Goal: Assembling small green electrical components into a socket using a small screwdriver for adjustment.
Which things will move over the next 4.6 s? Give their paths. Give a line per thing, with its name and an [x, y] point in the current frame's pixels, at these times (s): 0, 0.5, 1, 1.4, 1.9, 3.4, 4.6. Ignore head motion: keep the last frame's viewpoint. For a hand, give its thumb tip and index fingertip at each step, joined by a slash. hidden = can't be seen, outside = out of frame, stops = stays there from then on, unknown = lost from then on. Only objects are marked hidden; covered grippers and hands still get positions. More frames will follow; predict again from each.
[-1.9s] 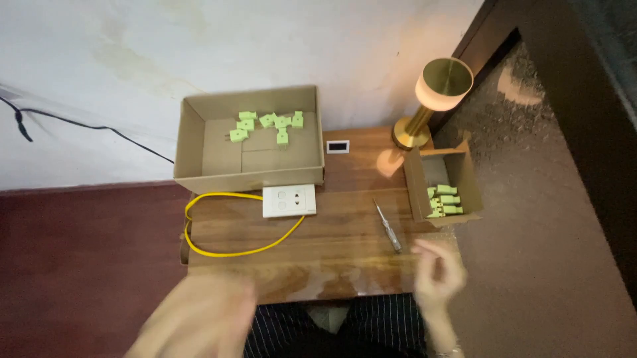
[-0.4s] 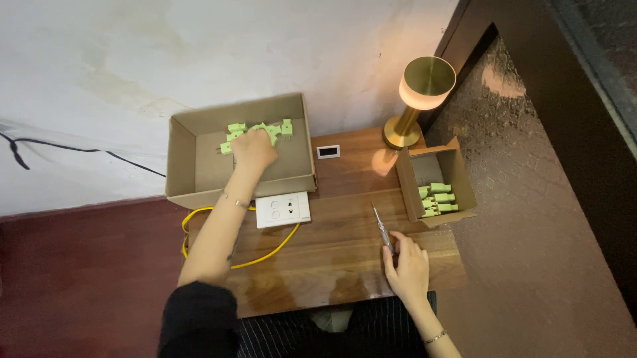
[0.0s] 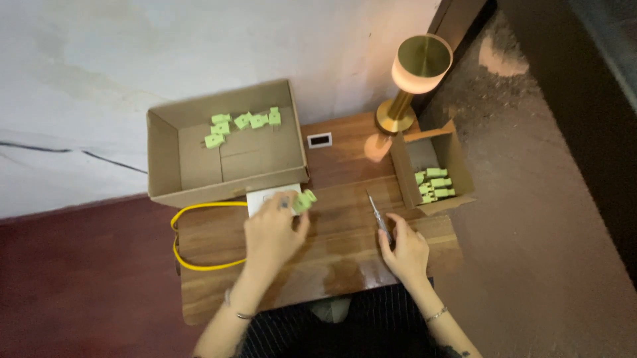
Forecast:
green plug body: [304, 202] [330, 224] [339, 218] [341, 213] [338, 215] stops
small clear screwdriver: [379, 218] [379, 218] [379, 218] [379, 218] [380, 214] [379, 224] [356, 220]
left hand: [303, 215]/[294, 196] [334, 238]/[325, 224] [338, 231]/[339, 207] [344, 224]/[340, 219] stops
right hand: [381, 233]/[387, 217] [383, 230]/[388, 217] [383, 229]/[388, 216] [383, 228]/[389, 216] [382, 228]/[388, 216] [379, 222]/[380, 219] [344, 223]/[344, 218]

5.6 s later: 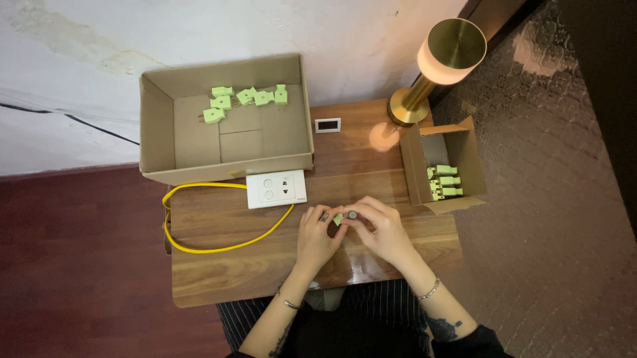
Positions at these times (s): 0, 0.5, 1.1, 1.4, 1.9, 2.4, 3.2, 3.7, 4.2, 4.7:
right hand: [344, 219]/[341, 214] [360, 220]/[344, 214] [347, 220]/[354, 214] [349, 218]/[352, 213] [359, 214]/[346, 208] [344, 223]/[349, 206] [351, 220]/[350, 200] [357, 213]/[349, 212] [352, 213]/[356, 203] [360, 208]/[351, 207]

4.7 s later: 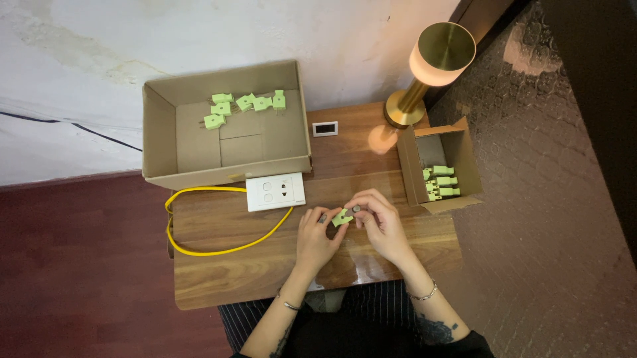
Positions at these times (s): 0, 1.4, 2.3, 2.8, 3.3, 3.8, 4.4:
left hand: [346, 226]/[340, 212] outside [347, 224]/[338, 213] stops
right hand: [357, 208]/[348, 207] [364, 206]/[346, 205] [355, 210]/[348, 205] [341, 221]/[343, 200] [352, 207]/[342, 206] [342, 215]/[350, 204] [351, 213]/[346, 196]

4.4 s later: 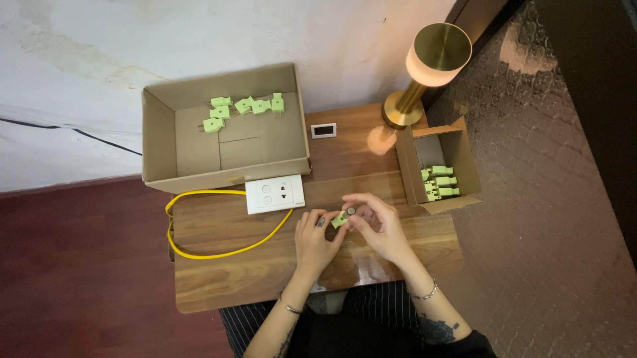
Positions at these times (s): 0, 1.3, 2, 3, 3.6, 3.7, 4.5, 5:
small clear screwdriver: [349, 212] [349, 210] [349, 213] [352, 214] [350, 210] [350, 210] [348, 212] [375, 203]
right hand: [350, 215]/[345, 198] [339, 215]/[343, 204] [338, 223]/[347, 206] [338, 221]/[351, 209] [355, 209]/[339, 196] [356, 209]/[341, 194] [346, 215]/[337, 206] [382, 217]/[384, 210]

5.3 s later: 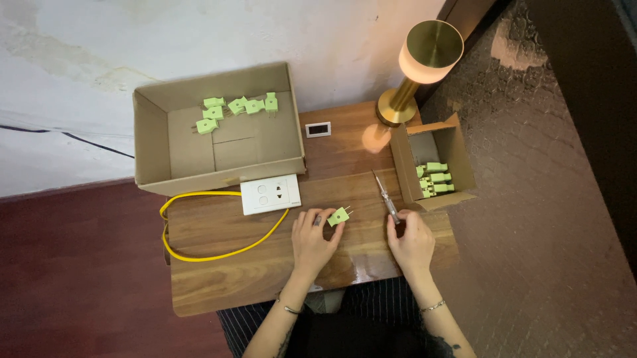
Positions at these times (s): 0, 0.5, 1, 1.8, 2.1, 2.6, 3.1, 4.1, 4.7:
green plug body: [338, 217] [338, 217] [339, 230] stops
left hand: [342, 225]/[334, 214] [339, 227]/[333, 214] [339, 239]/[334, 226] stops
right hand: [391, 219]/[399, 219] [388, 220]/[394, 216] [390, 220]/[392, 211] [351, 236]/[348, 224] [345, 239]/[343, 222] [345, 239]/[342, 223] [344, 239]/[343, 221] [350, 216]/[345, 205] [350, 212]/[344, 204]

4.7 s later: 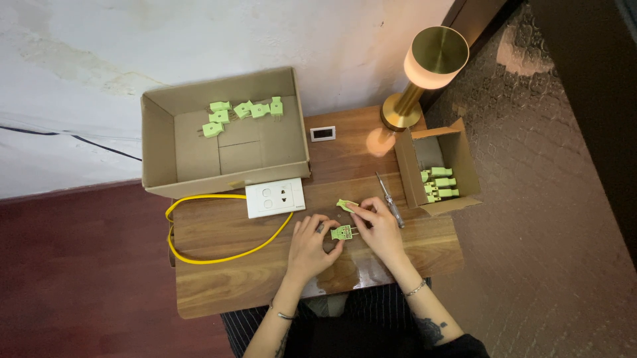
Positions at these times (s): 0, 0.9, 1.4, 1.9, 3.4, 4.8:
metal plug prong: hidden [355, 234] [355, 234] [355, 234] [356, 227] [352, 221]
left hand: [340, 244]/[337, 228] [340, 243]/[337, 227] [340, 243]/[337, 228] [340, 243]/[337, 228] [340, 243]/[337, 228] [289, 228]/[288, 220]
right hand: [354, 216]/[348, 207] [360, 230]/[356, 227] [359, 229]/[355, 228] [362, 222]/[360, 220] [362, 231]/[359, 227] [349, 238]/[349, 226]

